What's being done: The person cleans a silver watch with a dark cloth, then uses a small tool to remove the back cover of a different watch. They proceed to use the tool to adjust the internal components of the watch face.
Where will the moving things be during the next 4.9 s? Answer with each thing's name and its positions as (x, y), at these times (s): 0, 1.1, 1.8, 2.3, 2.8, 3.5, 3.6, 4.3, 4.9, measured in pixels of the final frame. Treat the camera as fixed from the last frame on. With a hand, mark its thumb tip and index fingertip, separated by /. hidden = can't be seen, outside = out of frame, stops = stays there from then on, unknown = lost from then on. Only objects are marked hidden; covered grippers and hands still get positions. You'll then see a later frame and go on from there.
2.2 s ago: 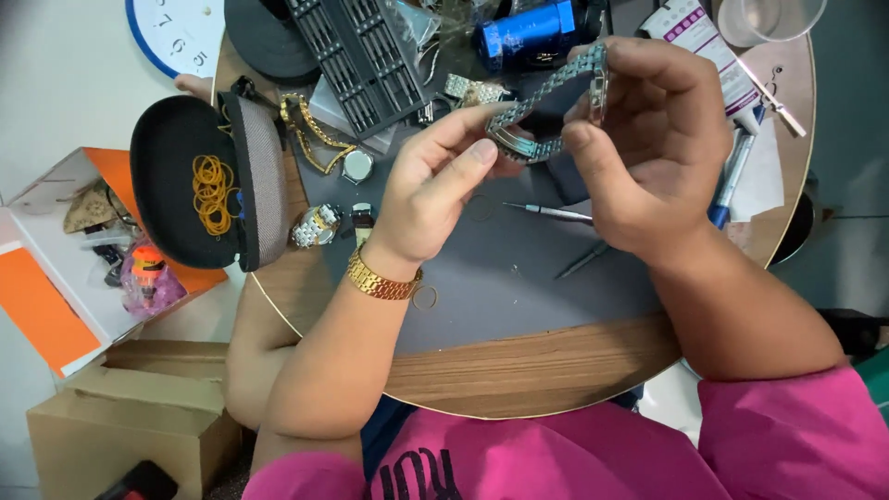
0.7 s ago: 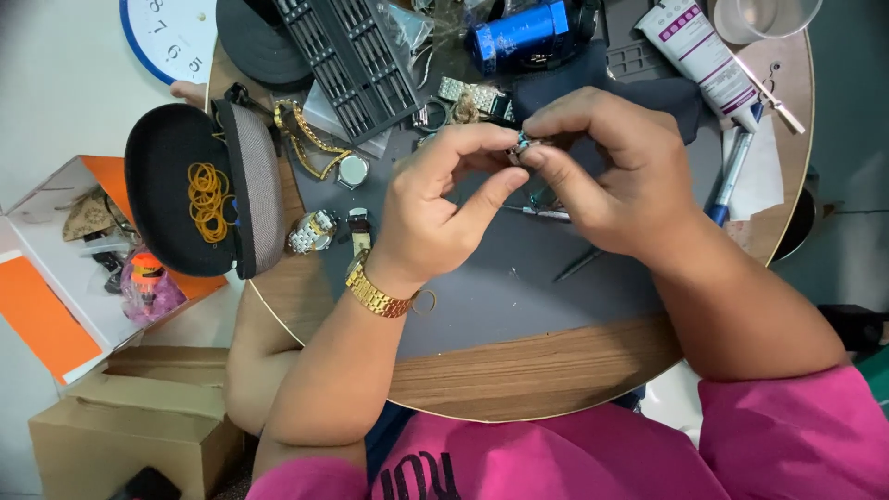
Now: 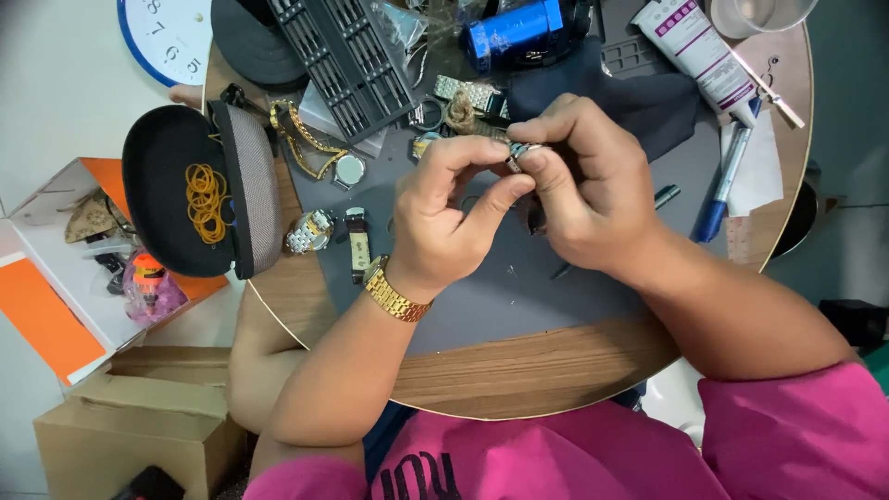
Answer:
silver metal-band watch: (525, 161) (518, 158) (512, 147) (509, 149) (512, 162) (520, 147) (506, 144) (505, 183) (499, 191)
gold metal-band watch: (394, 297) (396, 298) (374, 297) (375, 292) (379, 291) (386, 292) (388, 289) (370, 294) (364, 292)
left hand: (526, 186)/(501, 151) (526, 175)/(504, 142) (504, 171)/(504, 125) (490, 177)/(508, 124) (486, 166)/(509, 144) (500, 158)/(511, 140) (497, 152)/(517, 125) (510, 192)/(520, 177) (510, 199)/(512, 197)
right hand: (532, 151)/(520, 138) (531, 140)/(525, 131) (523, 165)/(525, 130) (515, 168)/(527, 141) (495, 187)/(531, 146) (517, 166)/(519, 133) (513, 166)/(513, 126) (523, 173)/(524, 160) (515, 186)/(505, 157)

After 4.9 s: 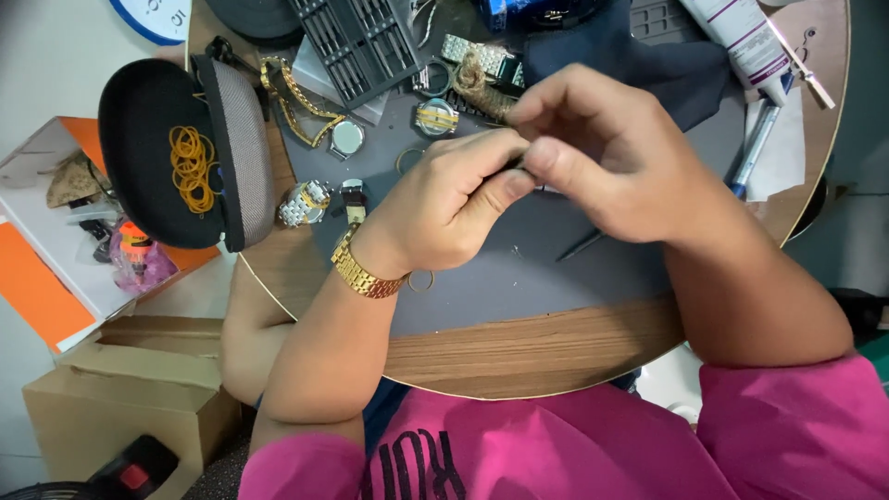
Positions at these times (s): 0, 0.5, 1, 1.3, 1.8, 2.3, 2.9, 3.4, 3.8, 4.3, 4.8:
silver metal-band watch: (517, 165) (524, 163) (528, 144) (497, 161) (507, 150) (503, 169) (502, 218) (535, 226) (550, 243) (552, 250) (548, 259)
gold metal-band watch: (364, 274) (358, 270) (369, 272) (370, 267) (377, 266) (369, 267) (365, 254) (414, 276) (433, 284) stops
left hand: (530, 175)/(531, 173) (524, 176)/(508, 178) (524, 159)/(503, 140) (501, 142)/(499, 124) (507, 135)/(526, 112) (502, 141)/(506, 142) (512, 160)/(497, 215) (536, 164)/(525, 208) (543, 175)/(525, 210) stops
right hand: (535, 160)/(524, 127) (537, 140)/(513, 130) (537, 125)/(525, 121) (529, 159)/(515, 105) (511, 146)/(528, 109) (511, 163)/(525, 130) (518, 208)/(527, 186) (489, 230)/(555, 204) (521, 201)/(574, 210) (535, 188)/(585, 209) (534, 187)/(579, 212)

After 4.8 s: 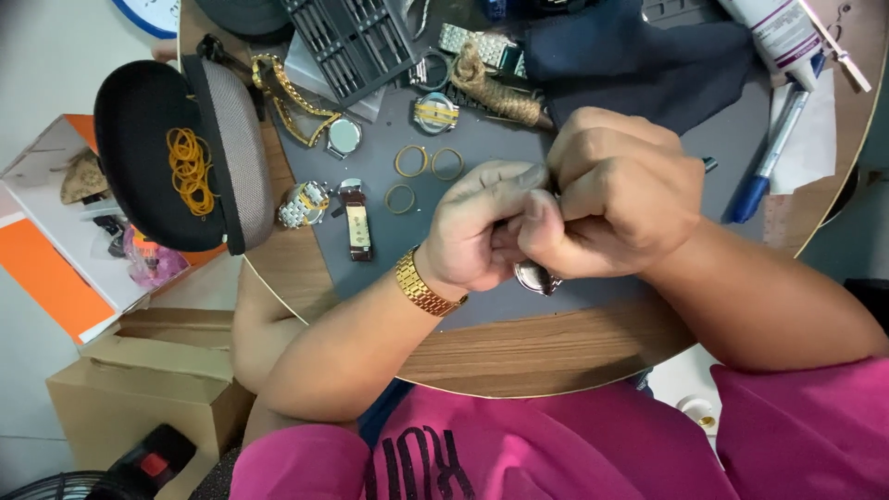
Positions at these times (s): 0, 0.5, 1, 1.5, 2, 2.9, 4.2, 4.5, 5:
silver metal-band watch: (538, 264) (516, 211) (485, 195) (481, 193) (482, 181) (497, 182) (494, 165) (513, 166) (518, 153)
gold metal-band watch: (425, 289) (391, 292) (369, 290) (359, 295) (348, 305) (354, 302) (363, 290) (371, 293) (376, 288)
left hand: (527, 176)/(517, 211) (465, 148)/(457, 201) (411, 122)/(418, 181) (390, 142)/(404, 189) (382, 162)/(433, 170) (454, 169)/(477, 191) (471, 140)/(482, 164) (480, 140)/(492, 161) (484, 126)/(500, 152)
right hand: (522, 189)/(568, 216) (507, 231)/(584, 231) (489, 243)/(551, 203) (505, 234)/(560, 198) (537, 218)/(592, 158) (520, 219)/(564, 160) (500, 168)/(514, 140) (529, 134)/(516, 109) (531, 114)/(521, 92)

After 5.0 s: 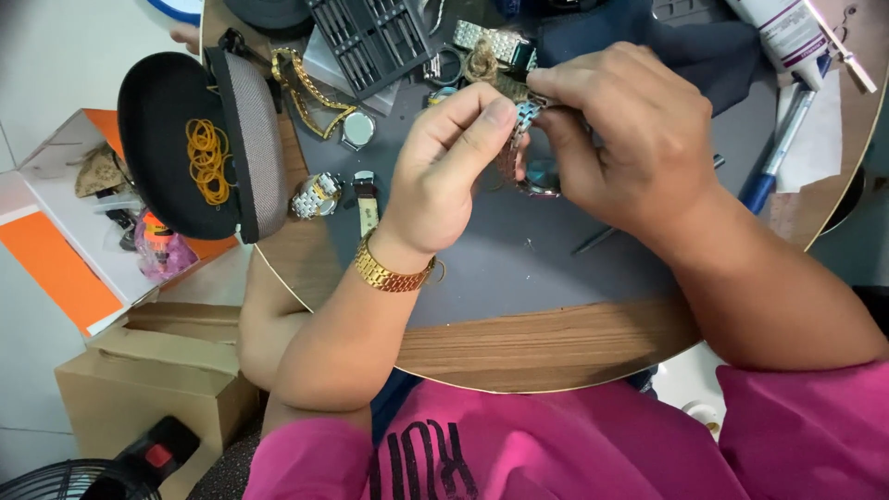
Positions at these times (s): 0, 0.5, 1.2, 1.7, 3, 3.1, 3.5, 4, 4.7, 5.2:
silver metal-band watch: (533, 142) (550, 109) (442, 122) (419, 115) hidden hidden (402, 117) stops
gold metal-band watch: (390, 272) (376, 273) (299, 311) (298, 299) (407, 203) (436, 189) (460, 151) (390, 160) (314, 136) (317, 138)
left hand: (501, 112)/(516, 140) (503, 120)/(522, 124) (442, 161)/(429, 143) (409, 151)/(403, 136) outside outside (526, 32)/outside (423, 201)/(471, 185) (355, 203)/(341, 183) (343, 154)/(326, 124)
right hand: (546, 104)/(538, 80) (566, 86)/(554, 60) (630, 80)/(638, 60) (539, 106)/(535, 98) (474, 215)/(479, 180) (503, 197)/(509, 162) (507, 173)/(526, 137) (474, 222)/(471, 210) (483, 188)/(483, 164) (480, 189)/(480, 159)

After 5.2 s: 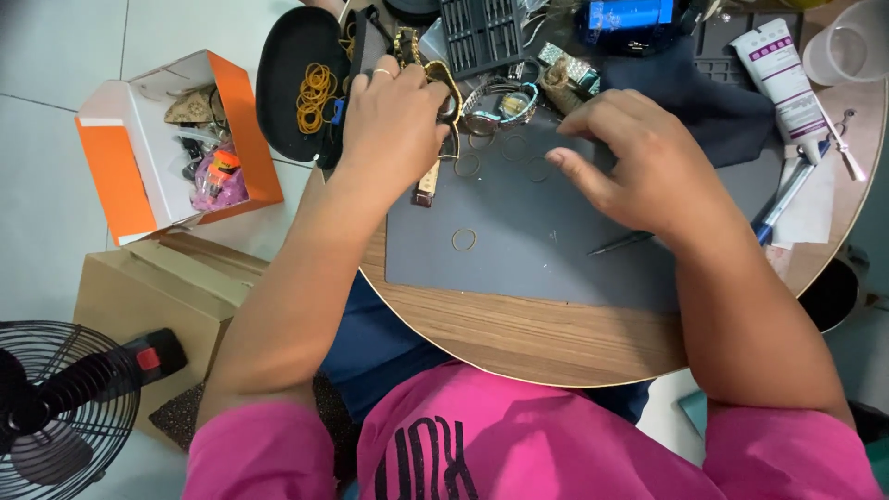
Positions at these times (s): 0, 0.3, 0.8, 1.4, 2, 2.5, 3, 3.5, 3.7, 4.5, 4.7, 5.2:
small round strapless watch case: hidden hidden (614, 101) (603, 87) (601, 101) (605, 110) (605, 110) (607, 112) (606, 112) (637, 94) (634, 94) (614, 105)
left hand: (440, 124)/(435, 96) (431, 103)/(429, 97) (592, 126)/(602, 118) (589, 136)/(586, 80) (598, 153)/(588, 89) (600, 164)/(591, 101) (600, 162)/(590, 103) (592, 143)/(586, 103) (591, 144)/(586, 98) (526, 109)/(510, 92) (528, 106)/(512, 89) (566, 118)/(572, 88)
right hand: (559, 156)/(567, 129) (564, 155)/(572, 131) (619, 137)/(618, 93) (627, 119)/(621, 75) (619, 143)/(610, 108) (617, 148)/(618, 118) (610, 163)/(617, 118) (609, 147)/(612, 119) (606, 149)/(609, 120) (646, 120)/(655, 99) (643, 122)/(653, 101) (622, 138)/(630, 111)

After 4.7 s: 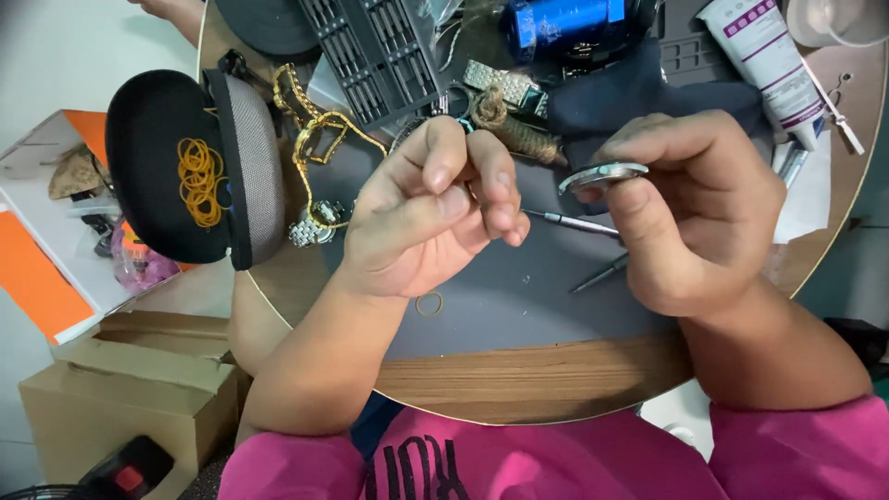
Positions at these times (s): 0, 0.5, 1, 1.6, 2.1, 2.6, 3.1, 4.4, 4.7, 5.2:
small round strapless watch case: (603, 176) (572, 194) (556, 184) (508, 132) (488, 125) (501, 248) (509, 236) (519, 237) stops
small silver precision screwdriver: (581, 225) (581, 225) (581, 225) (581, 225) (556, 230) (594, 244) (566, 261) (548, 245) stops
left hand: (462, 205)/(435, 185) (515, 234)/(516, 165) (540, 200)/(541, 185) (490, 150)/(494, 132) (477, 154)/(474, 90) (500, 263)/(503, 233) (498, 255)/(496, 211) (518, 248)/(504, 212) stops
right hand: (616, 184)/(626, 156) (591, 207)/(598, 176) (565, 200)/(578, 189) (596, 157)/(580, 150) (570, 233)/(573, 219) (616, 258)/(595, 222) (584, 274)/(562, 240) (588, 269)/(557, 237) stops

